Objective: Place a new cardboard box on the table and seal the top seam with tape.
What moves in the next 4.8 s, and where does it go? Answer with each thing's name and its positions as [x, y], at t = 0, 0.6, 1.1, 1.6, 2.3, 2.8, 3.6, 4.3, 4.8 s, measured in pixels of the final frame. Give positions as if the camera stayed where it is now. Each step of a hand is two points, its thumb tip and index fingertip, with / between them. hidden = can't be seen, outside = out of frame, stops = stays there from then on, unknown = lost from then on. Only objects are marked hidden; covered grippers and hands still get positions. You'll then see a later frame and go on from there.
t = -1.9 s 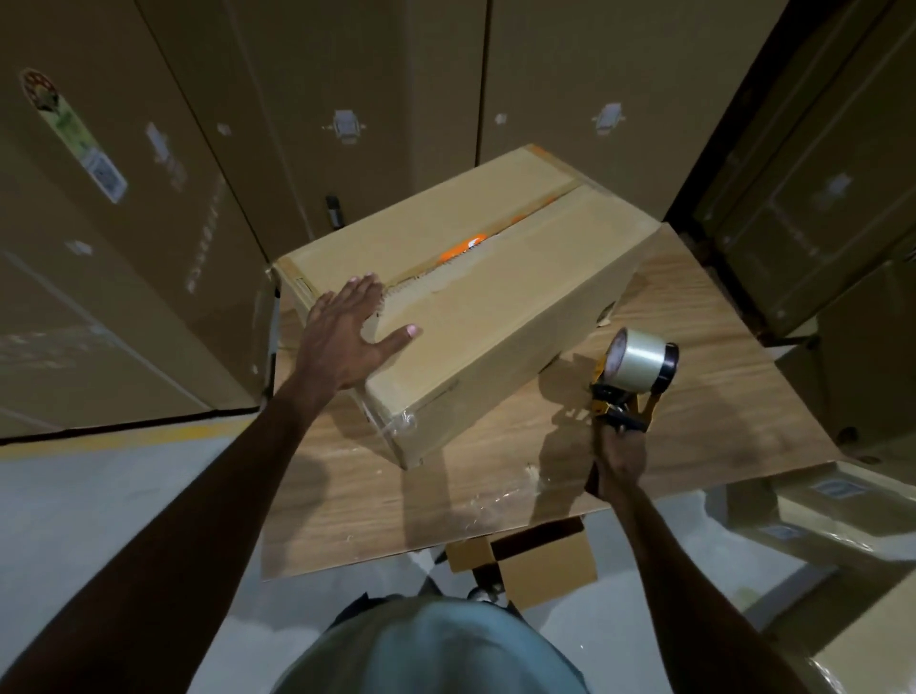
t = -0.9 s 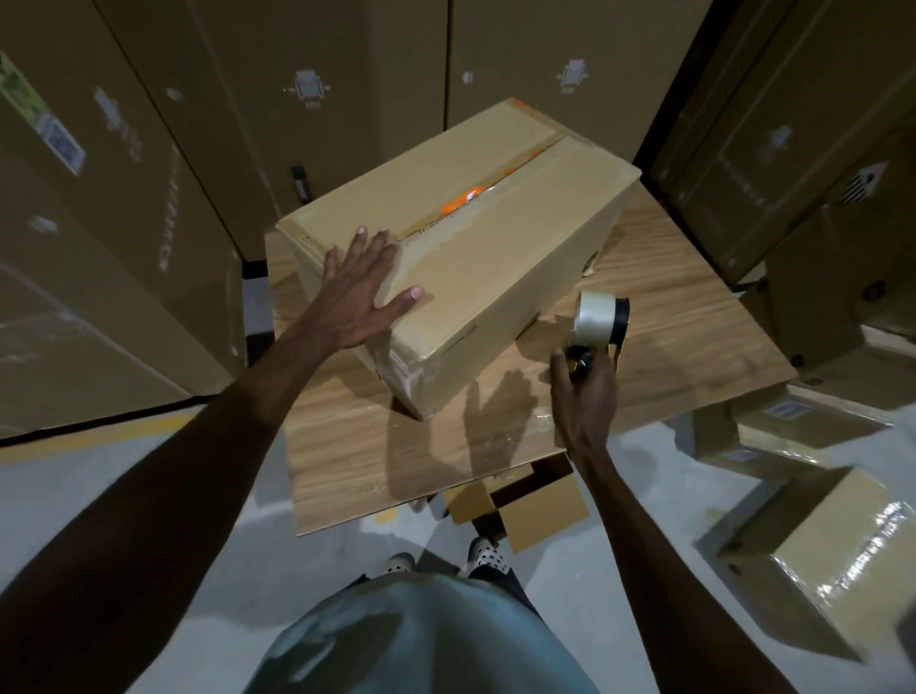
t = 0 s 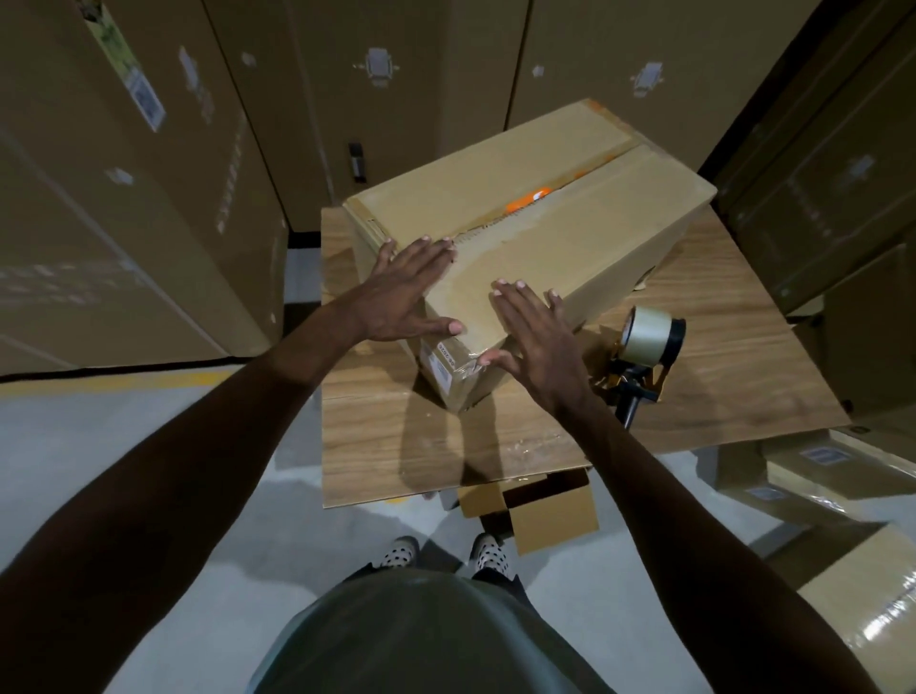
large cardboard box with orange tape patch: [524, 236] [524, 236] [508, 236] [461, 237] [448, 241] [477, 236] [475, 241] stops
left hand: [462, 326]/[453, 248] [458, 332]/[452, 250] [459, 334]/[445, 250] [438, 349]/[418, 277] [435, 345]/[414, 262] [490, 339]/[481, 267] [512, 340]/[495, 280] [437, 322]/[465, 288] [423, 356]/[461, 290]
right hand: [478, 348]/[500, 292] [459, 368]/[493, 303] [466, 361]/[494, 304] [456, 378]/[489, 301] [460, 366]/[491, 309] [557, 342]/[565, 276] [538, 332]/[559, 277] [526, 330]/[551, 264] [444, 349]/[490, 281]

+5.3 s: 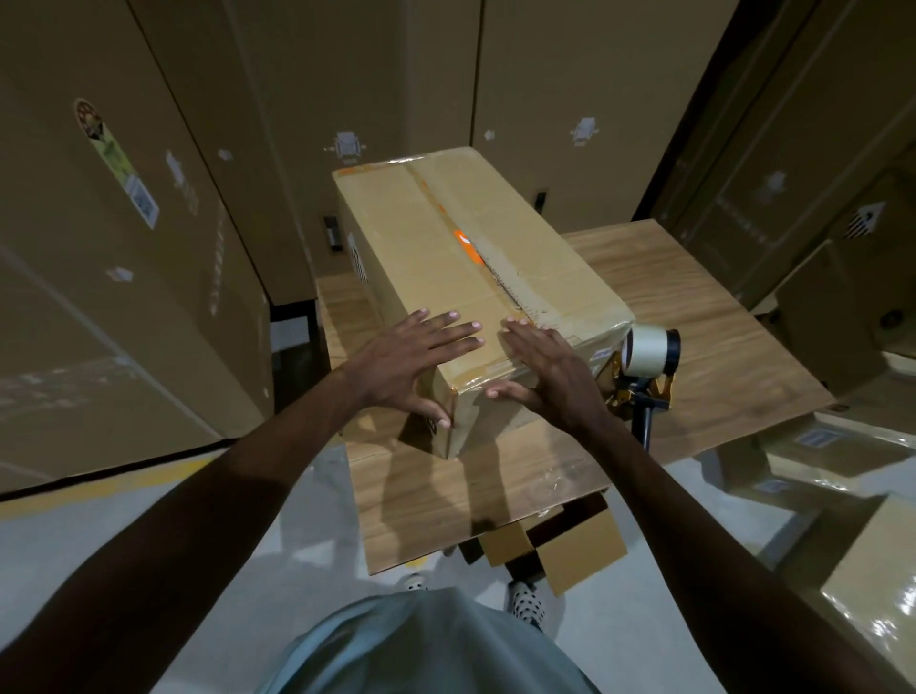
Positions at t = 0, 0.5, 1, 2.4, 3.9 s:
left hand: [455, 419]/[478, 336] [492, 384]/[479, 335] [472, 376]/[450, 325] [410, 202]/[385, 183] [396, 171]/[372, 154]
right hand: [487, 389]/[506, 333] [520, 370]/[521, 319] [573, 344]/[551, 313] [435, 197]/[440, 170] [421, 183]/[420, 165]

